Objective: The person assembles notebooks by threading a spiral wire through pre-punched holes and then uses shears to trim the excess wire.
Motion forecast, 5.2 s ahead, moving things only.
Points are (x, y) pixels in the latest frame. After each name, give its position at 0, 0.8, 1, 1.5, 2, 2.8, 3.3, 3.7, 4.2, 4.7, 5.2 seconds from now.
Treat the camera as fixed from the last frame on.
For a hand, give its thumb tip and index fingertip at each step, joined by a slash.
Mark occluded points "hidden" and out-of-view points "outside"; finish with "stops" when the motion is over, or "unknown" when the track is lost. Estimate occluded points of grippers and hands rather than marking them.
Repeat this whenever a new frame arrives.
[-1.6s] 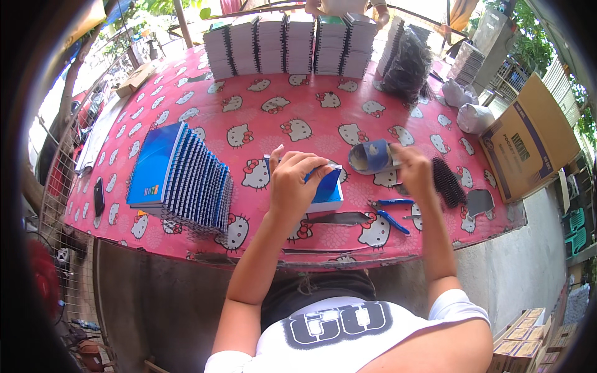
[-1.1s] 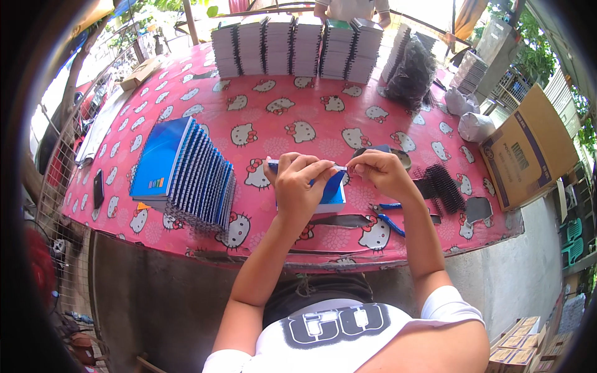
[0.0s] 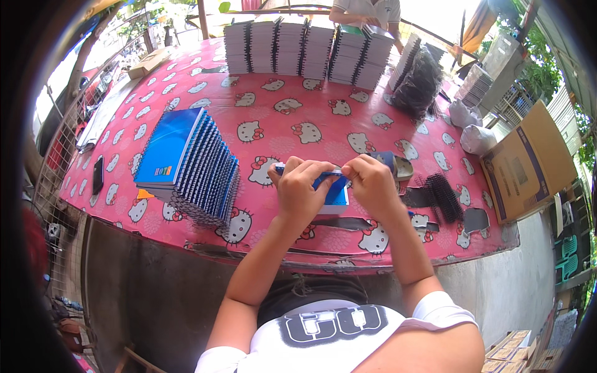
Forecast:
blue slide sandal: (392, 167) (387, 148) (380, 143) (336, 143) (343, 141) (374, 159) stops
blue-handled wire cutters: (409, 214) (409, 214) (409, 214) (409, 214) (409, 214) (380, 220) (341, 230) (386, 221) stops
blue notebook: (330, 181) (338, 178) (335, 178) (327, 177) (326, 176) (317, 183) (320, 184) (319, 190) (180, 141) (170, 144) (170, 144)
stack of unbound punched notebooks: (328, 202) (328, 202) (328, 202) (328, 202) (328, 202) (328, 202) (328, 202) (328, 202) (328, 202) (328, 202) (317, 192)
black spiral wire: (343, 173) (363, 173) (348, 167) (329, 165) (331, 165) (334, 186) (334, 186) (252, 162) (152, 137) (149, 143) hidden
left hand: (335, 177)/(331, 171) (344, 173)/(333, 158) (327, 167)/(316, 147) (308, 167)/(301, 150) (303, 169)/(298, 152) (331, 207)/(326, 200) (321, 209)/(318, 205) (320, 203)/(325, 191) (130, 157)/(142, 152) (268, 205)/(268, 189) (310, 184)/(295, 185)
right hand: (349, 173)/(348, 167) (382, 170)/(374, 150) (370, 159)/(364, 139) (357, 160)/(346, 139) (349, 160)/(338, 138) (371, 232)/(377, 209) (350, 233)/(340, 229) (339, 214)/(337, 178) (187, 116)/(194, 96) (353, 164)/(365, 174) (326, 183)/(339, 184)

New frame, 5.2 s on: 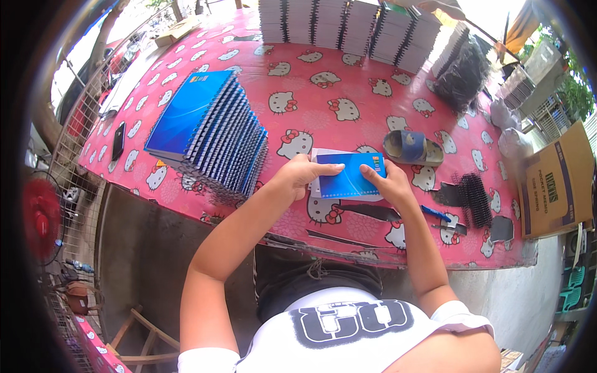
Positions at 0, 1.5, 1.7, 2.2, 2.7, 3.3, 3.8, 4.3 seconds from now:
stack of unbound punched notebooks: (349, 174) (332, 171) (335, 177) (368, 215) (332, 213) (334, 213) (375, 254) (353, 200)
left hand: (343, 166)/(326, 164) (326, 192)/(298, 146) (331, 200)/(294, 156) (273, 194)/(318, 187) (330, 230)/(317, 203) (316, 230)/(325, 208) (294, 195)/(335, 168) (343, 204)/(305, 167)
right hand: (359, 166)/(372, 168) (335, 198)/(355, 151) (346, 197)/(376, 146) (371, 215)/(392, 196) (360, 253)/(358, 169) (380, 177)/(392, 138) (394, 242)/(398, 196) (363, 201)/(384, 179)

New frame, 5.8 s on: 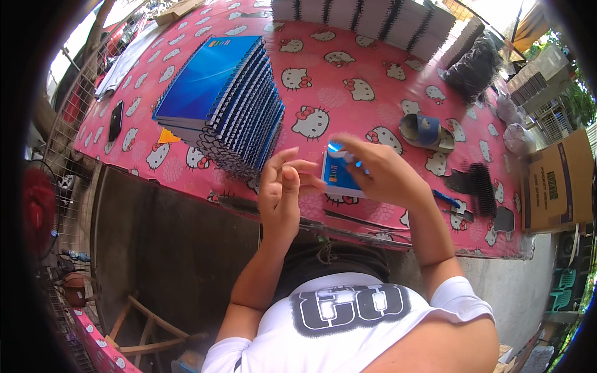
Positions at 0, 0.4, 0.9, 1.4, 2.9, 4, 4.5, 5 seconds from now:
blue slide sandal: (426, 132) (426, 132) (426, 132) (426, 132) (426, 132) (426, 132) (422, 149) (425, 123)
blue notebook: (343, 168) (358, 166) (409, 138) (370, 169) (379, 168) (379, 174) (381, 168) (370, 168)
black spiral wire: hidden hidden hidden hidden (410, 169) (406, 174) (425, 180) (394, 162)
left hand: (295, 167)/(292, 146) (330, 156)/(323, 135) (330, 150)/(323, 145) (348, 159)/(356, 144) (391, 171)/(401, 157) (384, 173)/(382, 163) (391, 166)/(386, 152) (362, 153)/(352, 133)
right hand: (350, 169)/(332, 142) (359, 174)/(359, 150) (423, 139)/(436, 124) (380, 173)/(392, 153) (411, 173)/(412, 165) (413, 156)/(416, 152) (428, 156)/(432, 132) (415, 143)/(416, 125)

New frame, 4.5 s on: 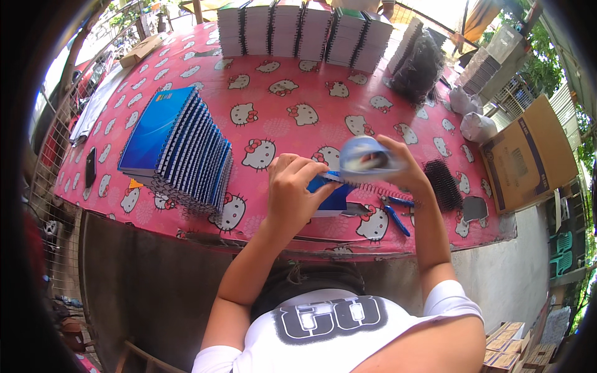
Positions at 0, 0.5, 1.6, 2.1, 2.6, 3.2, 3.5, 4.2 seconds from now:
blue slide sandal: (368, 160) (361, 136) (351, 147) stops
blue-handled wire cutters: (395, 209) (395, 209) (391, 205) (332, 221) (384, 204) stops
blue notebook: (328, 186) (317, 188) (306, 181) (309, 180) (154, 120) (153, 128) stops
blue notebook: (334, 191) (334, 191) (334, 191) (334, 191) (276, 181) (267, 180) (267, 179) (305, 180)
black spiral wire: (371, 189) (337, 178) (325, 185) (326, 179) (237, 151) (133, 123) stops
left hand: (333, 183)/(324, 171) (302, 176)/(291, 159) (322, 210)/(317, 200) (314, 198)/(312, 193) (120, 138)/(115, 138) (95, 170)/(96, 147) (234, 215)/(234, 194) (250, 188)/(252, 177)
right hand: (374, 166)/(375, 142) (355, 156)/(354, 139) (382, 215)/(391, 195) (348, 225)/(339, 217) (304, 221)/(290, 194) (276, 217)/(268, 203) (302, 200)/(289, 185) (289, 213)/(282, 208)

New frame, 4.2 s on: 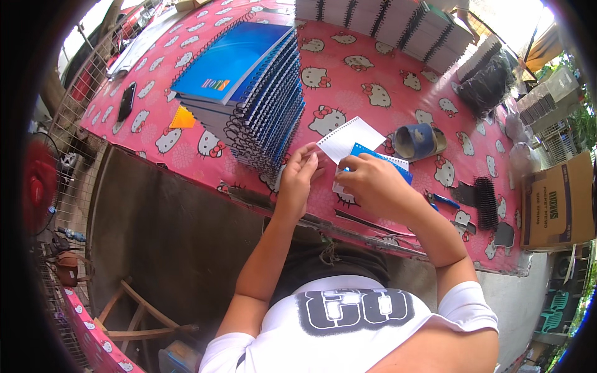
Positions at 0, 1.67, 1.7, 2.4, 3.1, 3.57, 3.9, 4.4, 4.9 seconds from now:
blue notebook: (381, 162) (382, 162) (381, 161) (378, 166) (398, 175) stops
black spiral wire: hidden hidden hidden hidden (489, 193) (430, 175) (427, 181) (417, 175) (438, 183)
left hand: (313, 155)/(315, 144) (359, 156)/(336, 110) (360, 155)/(340, 110) (388, 173)/(397, 137) (402, 170)/(397, 162) (403, 175)/(396, 164) (398, 173)/(394, 160) (394, 177)/(395, 164) (402, 176)/(403, 162)
right hand: (350, 191)/(344, 185) (398, 171)/(425, 141) (398, 168)/(424, 140) (380, 171)/(396, 162) (488, 188)/(489, 185) (421, 179)/(425, 167) (415, 179)/(416, 169) (409, 177)/(416, 170) (443, 144)/(446, 129)

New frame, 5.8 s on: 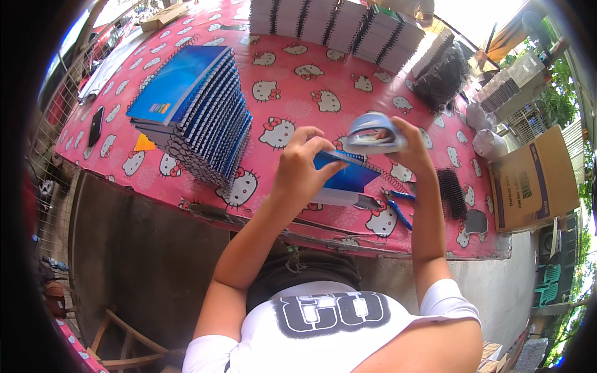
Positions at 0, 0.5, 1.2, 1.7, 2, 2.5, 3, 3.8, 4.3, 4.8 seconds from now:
blue slide sandal: (373, 135) (409, 149) (370, 130) (348, 126) (352, 128) (371, 150) stops
blue-handled wire cutters: (396, 203) (396, 203) (396, 203) (396, 203) (396, 203) (392, 206) (351, 219) hidden hidden (401, 206)
blue notebook: (343, 173) (344, 174) (339, 166) (337, 167) (338, 170) (322, 155) (322, 174) (217, 23) (183, 82) (183, 82)
black spiral wire: (371, 169) (366, 168) (349, 150) (346, 151) (348, 155) (348, 161) (343, 182) (252, 52) (205, 83) (205, 83)
left hand: (341, 166)/(329, 153) (340, 164)/(330, 152) (326, 148)/(310, 127) (315, 152)/(310, 128) (312, 153)/(310, 132) (333, 188)/(332, 187) (326, 204)/(329, 197) (78, 147)/(84, 108) (92, 147)/(89, 137) (263, 156)/(266, 149)
right hand: (375, 153)/(376, 137) (383, 154)/(384, 138) (362, 148)/(366, 134) (353, 141)/(354, 128) (352, 142)/(354, 125) (388, 214)/(400, 191) (352, 230)/(349, 216) outside (288, 96)/(290, 58) (302, 196)/(287, 180)

